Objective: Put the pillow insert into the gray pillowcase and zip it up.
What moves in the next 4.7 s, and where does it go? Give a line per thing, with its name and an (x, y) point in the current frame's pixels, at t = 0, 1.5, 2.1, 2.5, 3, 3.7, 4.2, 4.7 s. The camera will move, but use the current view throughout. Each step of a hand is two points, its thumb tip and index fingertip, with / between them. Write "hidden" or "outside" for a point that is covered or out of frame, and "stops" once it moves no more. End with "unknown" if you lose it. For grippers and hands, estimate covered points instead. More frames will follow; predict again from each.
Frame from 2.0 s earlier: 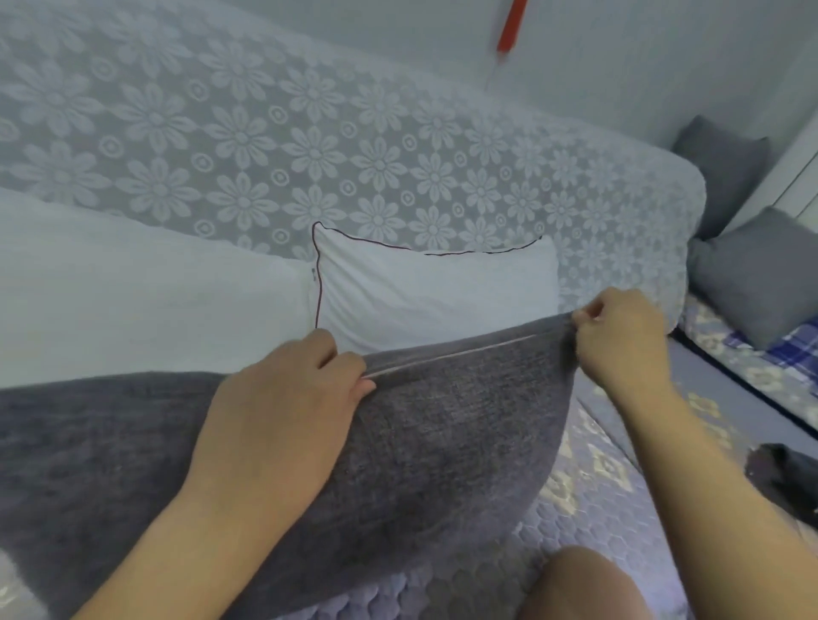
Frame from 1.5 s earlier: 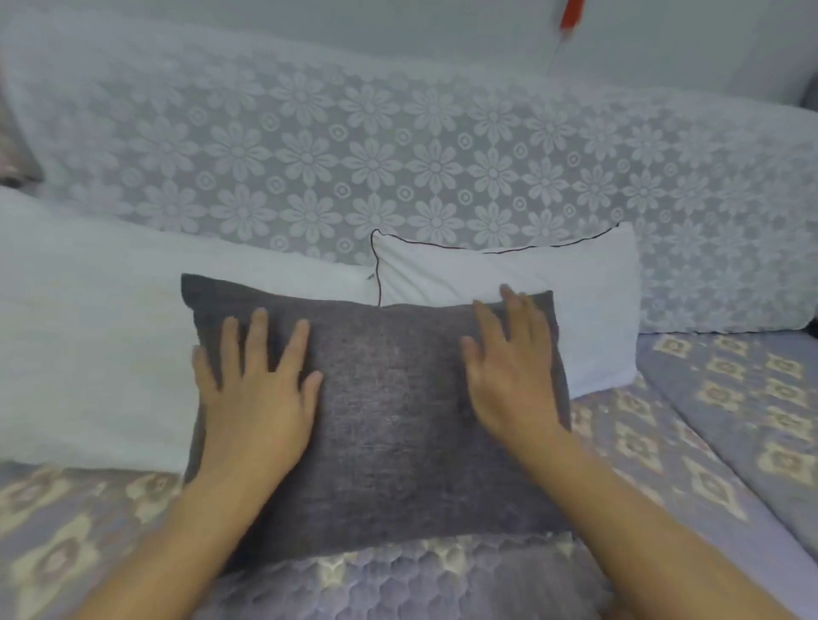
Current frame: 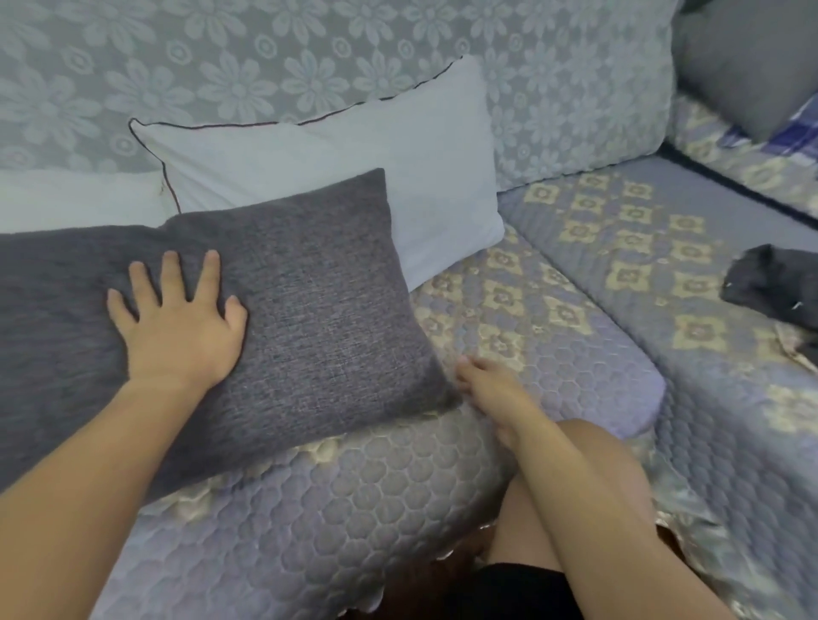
stuffed gray pillow: (217, 332) (365, 384) (363, 392) (611, 109) (560, 77) stops
white pillow insert with dark red piping: (358, 164) (358, 164) (358, 164) (358, 164) (358, 164) (297, 204) (213, 421) (18, 389)
left hand: (231, 299)/(206, 257) (338, 342)/(322, 311) (240, 375)/(235, 409) (457, 153)/(414, 157) (330, 234)/(290, 211) (199, 135)/(199, 152) outside outside
right hand: (456, 353)/(454, 359) (607, 340)/(607, 337) (483, 277)/(511, 298) (744, 76)/(764, 78) (475, 239)/(487, 222) (436, 136)/(446, 109) (58, 344)/(47, 297) outside

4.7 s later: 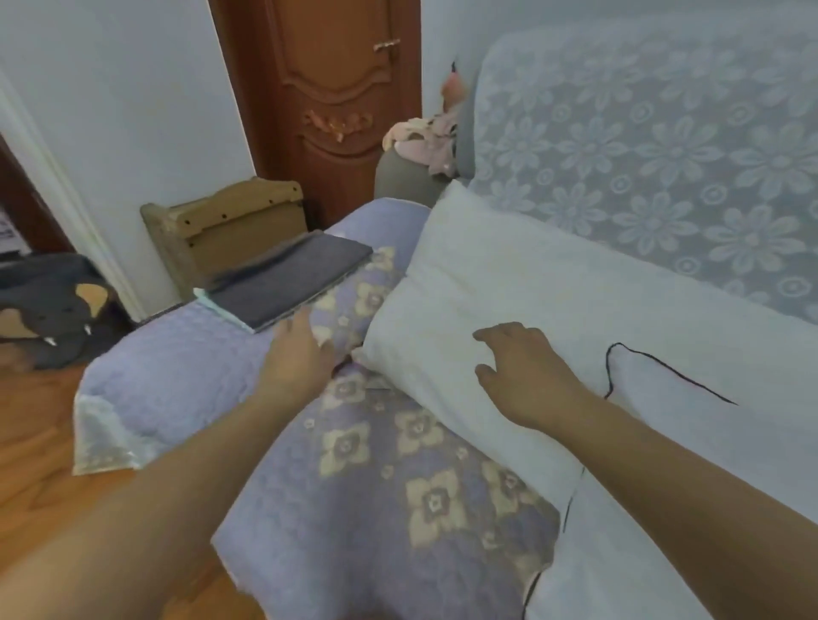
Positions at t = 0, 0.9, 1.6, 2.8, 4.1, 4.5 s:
gray zippered pillowcase: (288, 277) (594, 334) outside outside outside hidden
left hand: (330, 336)/(311, 312) (702, 119)/(724, 131) unknown
right hand: (482, 361)/(477, 329) (662, 305)/(667, 231) unknown

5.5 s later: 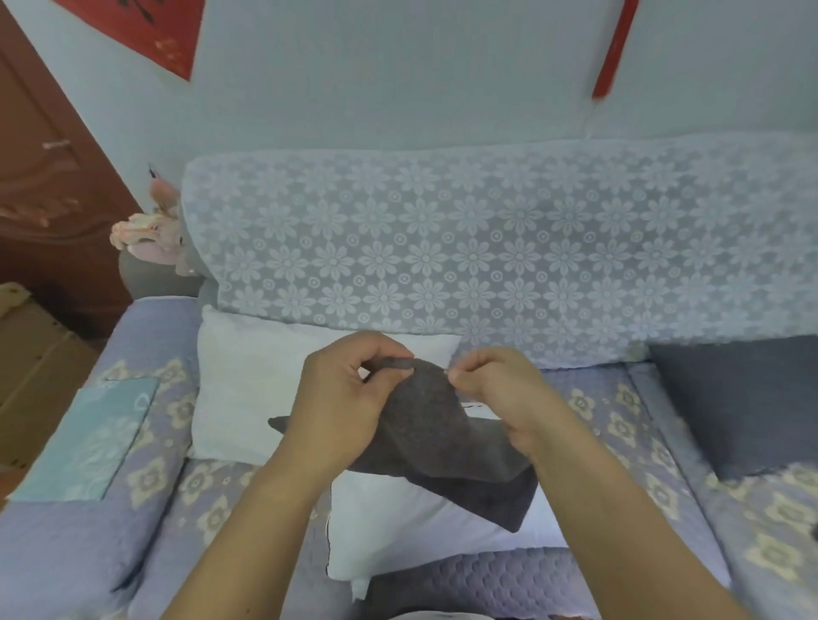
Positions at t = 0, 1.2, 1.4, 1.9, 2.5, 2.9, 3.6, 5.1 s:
gray zippered pillowcase: (435, 441) (435, 397) (444, 383) (417, 424) (458, 399) (459, 355) (452, 376) (428, 422)
left hand: (402, 366)/(415, 362) (370, 288)/(380, 273) (422, 266)/(409, 247) (426, 349)/(414, 308) (370, 335)/(378, 282) (445, 316)/(439, 326) (424, 369)/(414, 349) (423, 390)/(428, 378)
right hand: (449, 376)/(447, 380) (411, 328)/(433, 329) (410, 290)/(430, 291) (418, 356)/(427, 380) (451, 289)/(451, 298) (540, 262)/(511, 235) (519, 306)/(494, 291) (441, 358)/(428, 356)

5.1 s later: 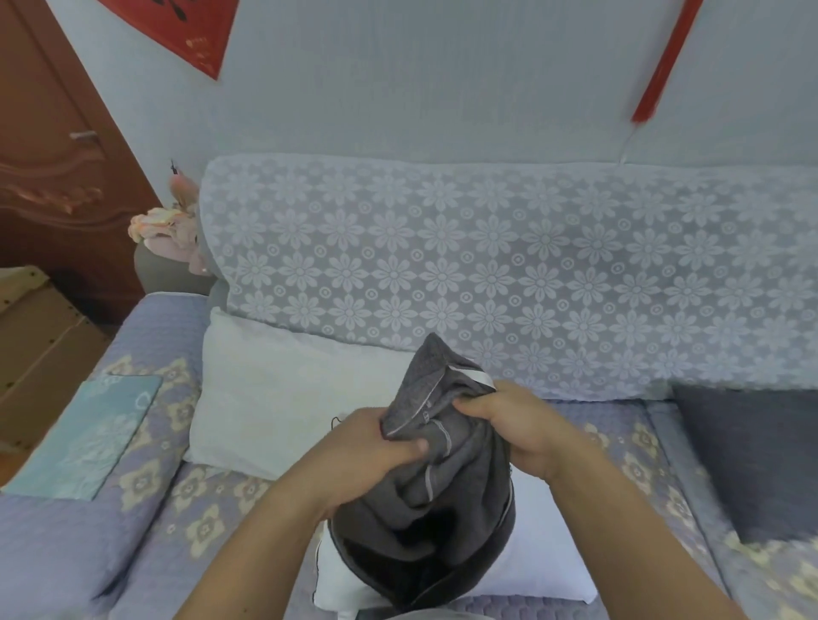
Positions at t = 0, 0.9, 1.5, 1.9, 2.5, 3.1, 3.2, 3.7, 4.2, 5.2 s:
white pillow insert with dark red piping: (524, 543) (524, 543) (524, 543) (524, 543) (352, 451) (574, 465) (564, 471) (520, 483) (520, 490) (522, 490)
gray zippered pillowcase: (432, 479) (419, 481) (331, 514) (229, 532) (255, 542) (388, 528) (392, 532) (384, 526) (361, 519) (391, 523)
left hand: (429, 444)/(436, 428) (393, 430)/(406, 428) (287, 488)/(292, 450) (142, 530)/(118, 519) (247, 507)/(250, 492) (387, 463)/(378, 445) (411, 469)/(393, 443) (379, 468)/(357, 433) (342, 457)/(318, 432) (401, 464)/(380, 432)
right hand: (452, 406)/(437, 401) (438, 441)/(420, 414) (321, 484)/(302, 482) (346, 442)/(359, 416) (430, 430)/(436, 421) (608, 371)/(604, 367) (609, 364)/(604, 362) (602, 373)/(604, 382) (591, 379)/(592, 383) (570, 384)/(572, 388)

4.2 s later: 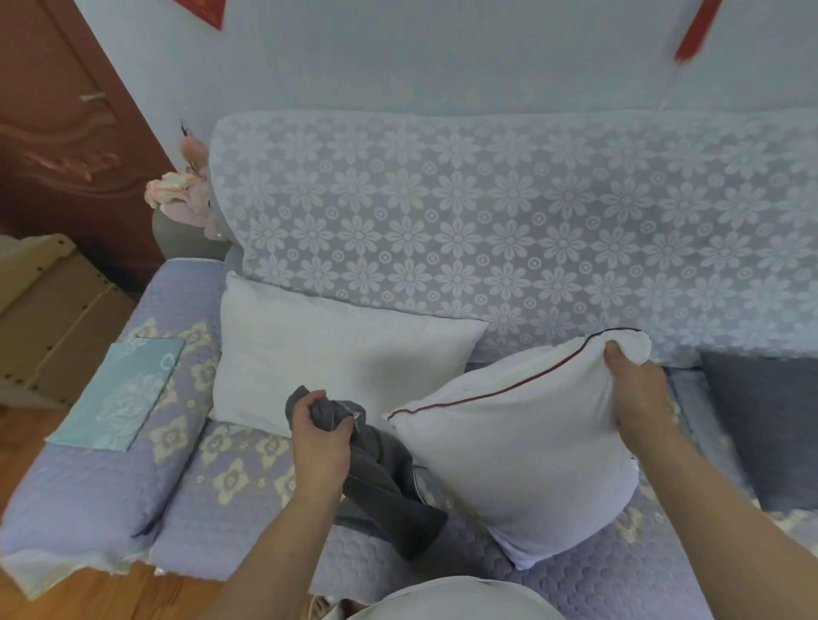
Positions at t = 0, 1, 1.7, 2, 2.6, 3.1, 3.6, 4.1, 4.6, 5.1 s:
white pillow insert with dark red piping: (527, 445) (527, 450) (547, 438) (551, 441) (558, 436) (567, 436) (563, 443) (537, 492) (480, 485) (441, 483)
gray zippered pillowcase: (371, 473) (400, 478) (433, 484) (433, 484) (465, 464) (482, 450) (512, 445) (491, 422) (479, 434) (418, 424)
left hand: (352, 415)/(329, 390) (411, 422)/(390, 391) (429, 456)/(418, 389) (412, 458)/(417, 388) (455, 441)/(478, 419) (462, 446)/(488, 439) (485, 441)/(497, 430) (391, 386)/(410, 375) (408, 424)/(417, 420) (312, 384)/(320, 371)
right hand: (612, 340)/(612, 345) (589, 345)/(591, 350) (455, 419)/(462, 422) (458, 417)/(465, 427) (474, 415)/(474, 411) (513, 410)/(490, 404) (562, 357)/(560, 378) (613, 324)/(599, 337) (589, 313)/(583, 322) (514, 376)/(486, 387)

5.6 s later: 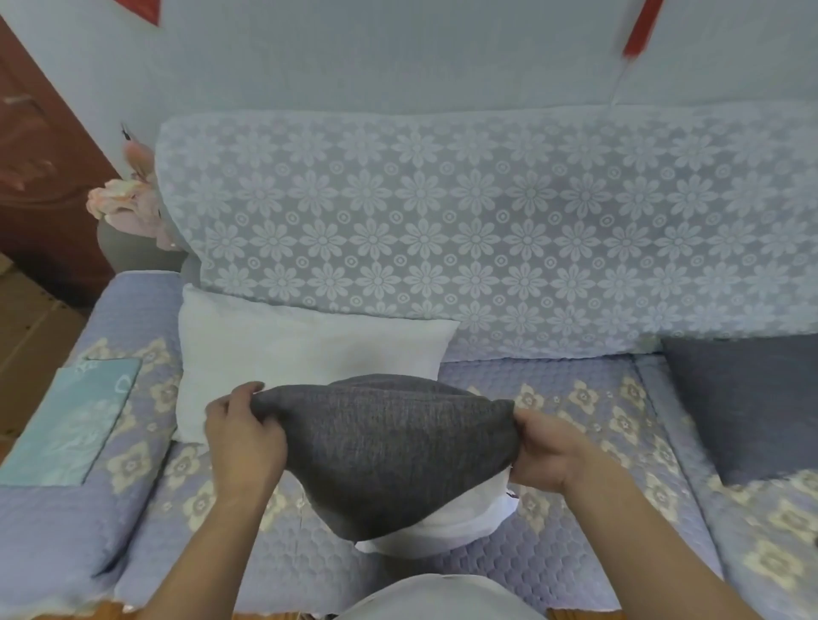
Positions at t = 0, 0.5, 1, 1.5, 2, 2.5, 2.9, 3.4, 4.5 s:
white pillow insert with dark red piping: (415, 492) (422, 502) (450, 472) (420, 421) (420, 421) (420, 387) (361, 381) (348, 384) (361, 389)
gray zippered pillowcase: (386, 447) (360, 446) (366, 444) (341, 491) (363, 510) (363, 510) (347, 513) (331, 528) (418, 516)
left hand: (265, 424)/(259, 390) (462, 479)/(459, 426) (440, 361)/(445, 352) (270, 401)/(249, 399) (389, 467)/(394, 432) (509, 439)/(516, 418) (388, 396)/(362, 409) (386, 382)/(358, 402) (362, 477)/(364, 481)
right hand: (484, 417)/(465, 420) (486, 440)/(487, 448) (518, 391)/(514, 377) (506, 452)/(514, 430) (522, 516)/(537, 499) (455, 444)/(456, 428) (406, 492)/(391, 469) (385, 550)/(400, 541) (365, 461)/(377, 447)

